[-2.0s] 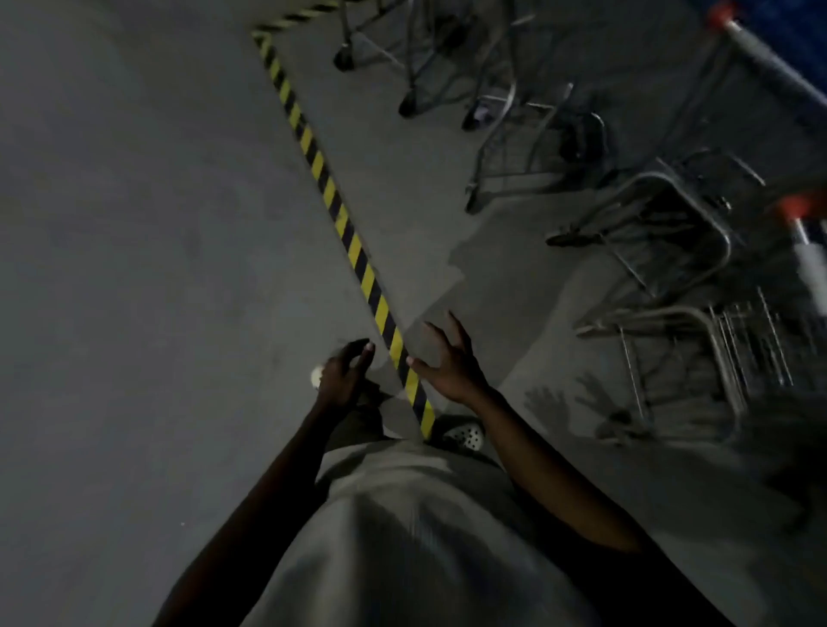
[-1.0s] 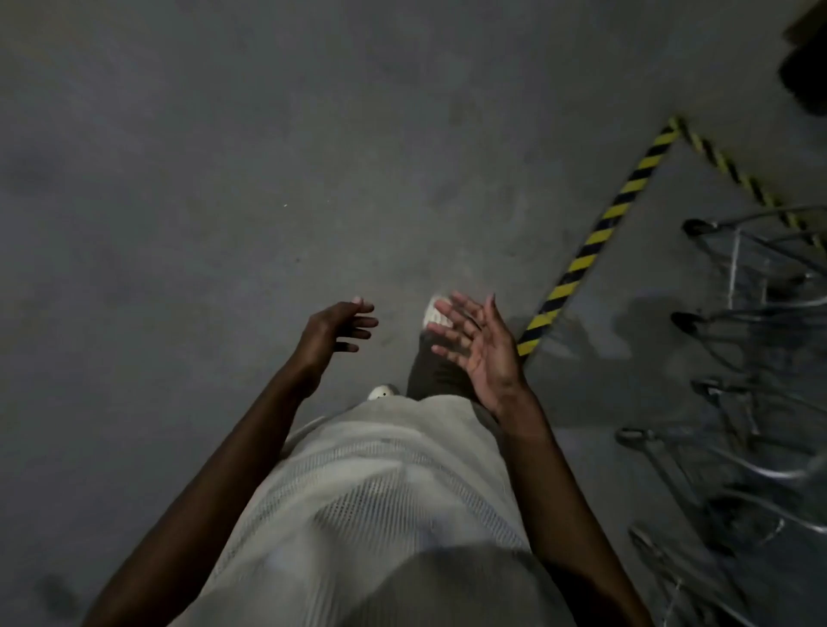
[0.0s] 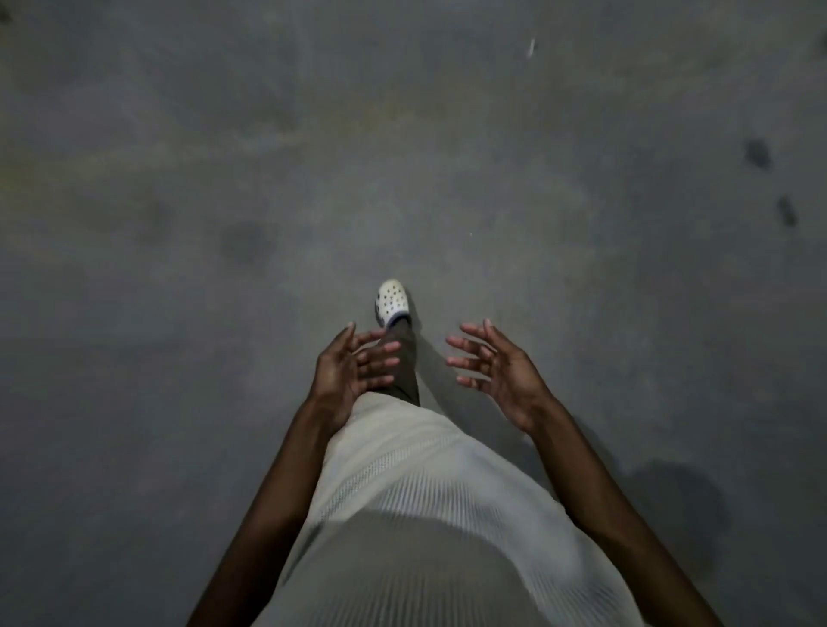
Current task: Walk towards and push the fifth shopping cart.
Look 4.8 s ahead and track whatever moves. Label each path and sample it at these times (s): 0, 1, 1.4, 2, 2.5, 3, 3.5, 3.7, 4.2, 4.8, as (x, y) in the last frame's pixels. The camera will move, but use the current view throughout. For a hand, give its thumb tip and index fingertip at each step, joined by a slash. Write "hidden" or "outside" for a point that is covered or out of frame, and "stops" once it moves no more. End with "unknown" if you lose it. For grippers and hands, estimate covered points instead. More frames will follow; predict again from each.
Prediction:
left hand: (359, 324)/(389, 339) outside outside outside outside outside outside outside outside outside
right hand: (484, 322)/(459, 328) outside outside outside outside outside outside outside outside outside

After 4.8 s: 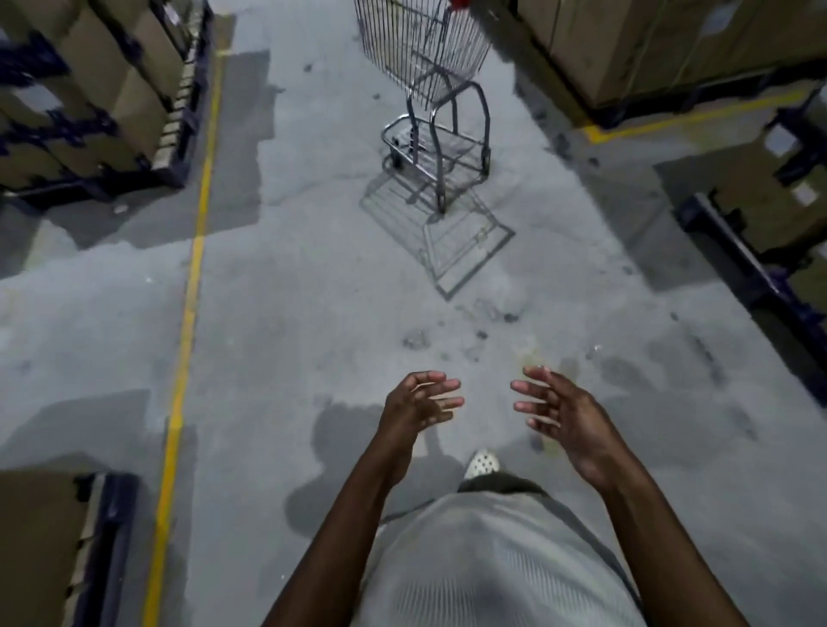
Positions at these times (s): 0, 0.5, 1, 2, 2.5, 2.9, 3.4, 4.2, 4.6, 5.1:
wire shopping cart with one red front corner: (429, 71) (429, 71) (429, 71) outside outside outside outside outside outside outside
left hand: (440, 404)/(443, 382) (418, 205)/(422, 198) (424, 70)/(430, 65) outside outside outside outside outside outside outside
right hand: (542, 372)/(521, 375) (469, 181)/(457, 192) (471, 54)/(462, 65) outside outside outside outside outside outside outside

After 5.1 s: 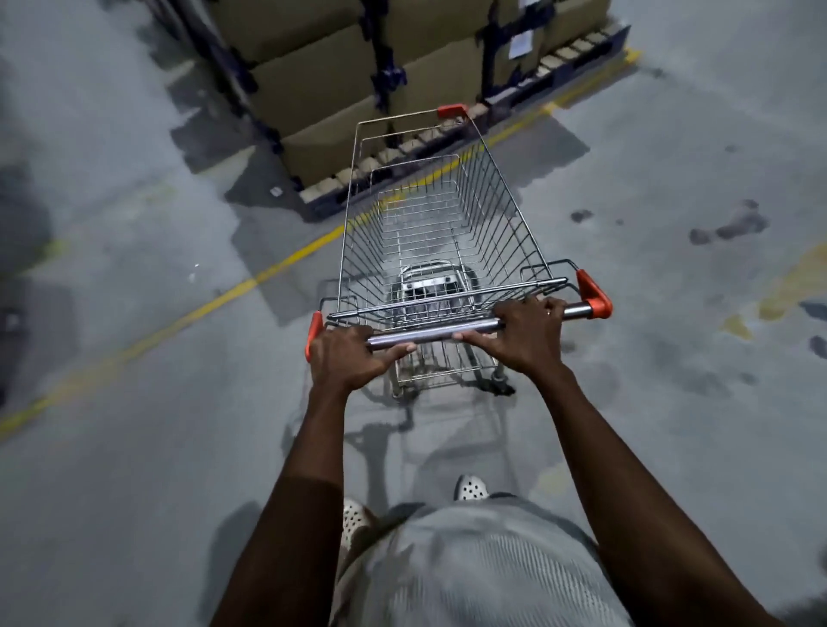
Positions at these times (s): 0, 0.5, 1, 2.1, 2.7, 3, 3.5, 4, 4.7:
wire shopping cart with one red front corner: (426, 239) (263, 297) (93, 416) outside outside outside outside outside outside
left hand: (411, 343)/(370, 352) (288, 399)/(254, 437) (171, 517)/(155, 583) outside outside outside outside outside outside
right hand: (459, 330)/(498, 335) (325, 368)/(366, 347) (205, 462)/(243, 418) outside outside outside outside outside outside

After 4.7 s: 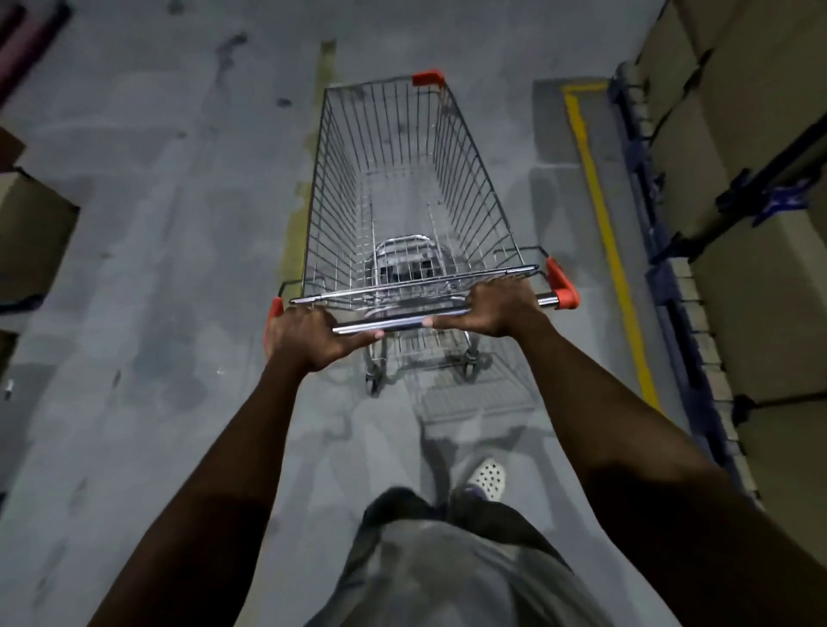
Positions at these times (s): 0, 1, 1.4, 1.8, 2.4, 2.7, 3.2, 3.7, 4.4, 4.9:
wire shopping cart with one red front corner: (403, 207) outside outside outside outside outside outside outside outside outside
left hand: (380, 335)/(325, 347) (429, 9)/(393, 32) outside outside outside outside outside outside outside outside
right hand: (431, 328)/(487, 325) (459, 8)/(497, 22) outside outside outside outside outside outside outside outside

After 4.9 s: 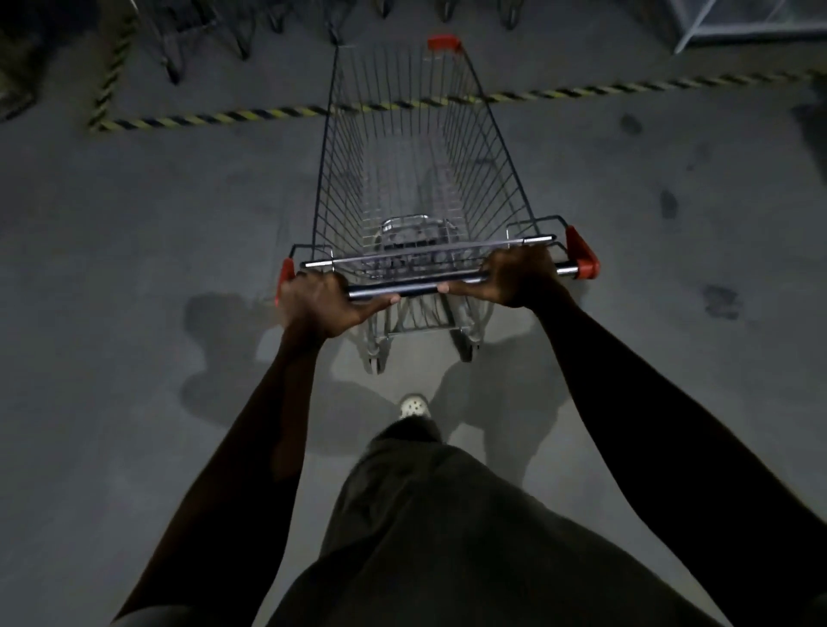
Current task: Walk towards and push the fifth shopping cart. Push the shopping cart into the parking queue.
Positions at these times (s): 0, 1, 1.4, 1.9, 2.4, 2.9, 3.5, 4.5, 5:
wire shopping cart with one red front corner: (411, 181) outside outside outside outside outside outside outside outside
left hand: (391, 300)/(336, 300) outside/(417, 26) outside outside outside outside outside outside outside
right hand: (444, 289)/(474, 266) outside/(536, 3) outside outside outside outside outside outside outside

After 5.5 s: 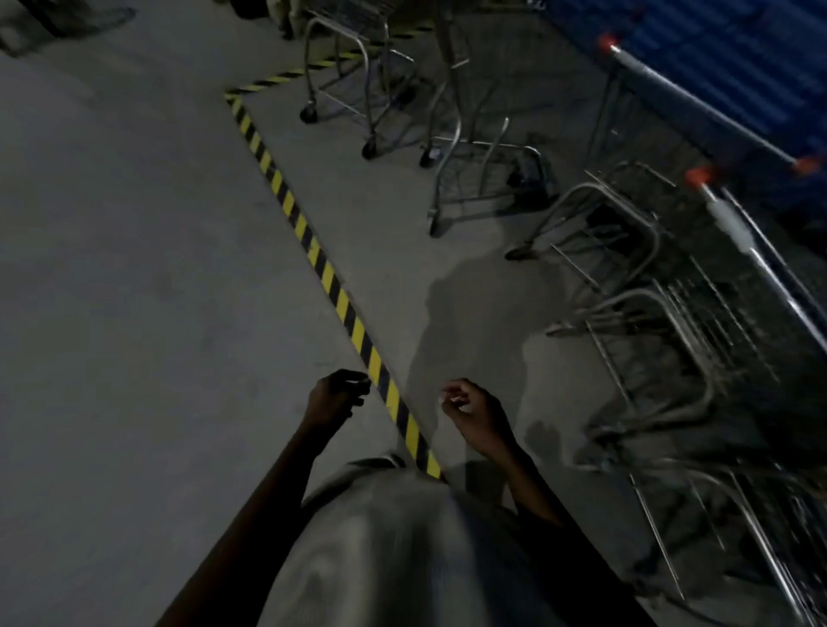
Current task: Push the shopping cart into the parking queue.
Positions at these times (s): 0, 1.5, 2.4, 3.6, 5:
wire shopping cart with two red front corners: (359, 45) (359, 45) outside outside outside
left hand: (362, 383)/(366, 379) outside outside outside outside
right hand: (441, 400)/(441, 392) outside outside outside outside

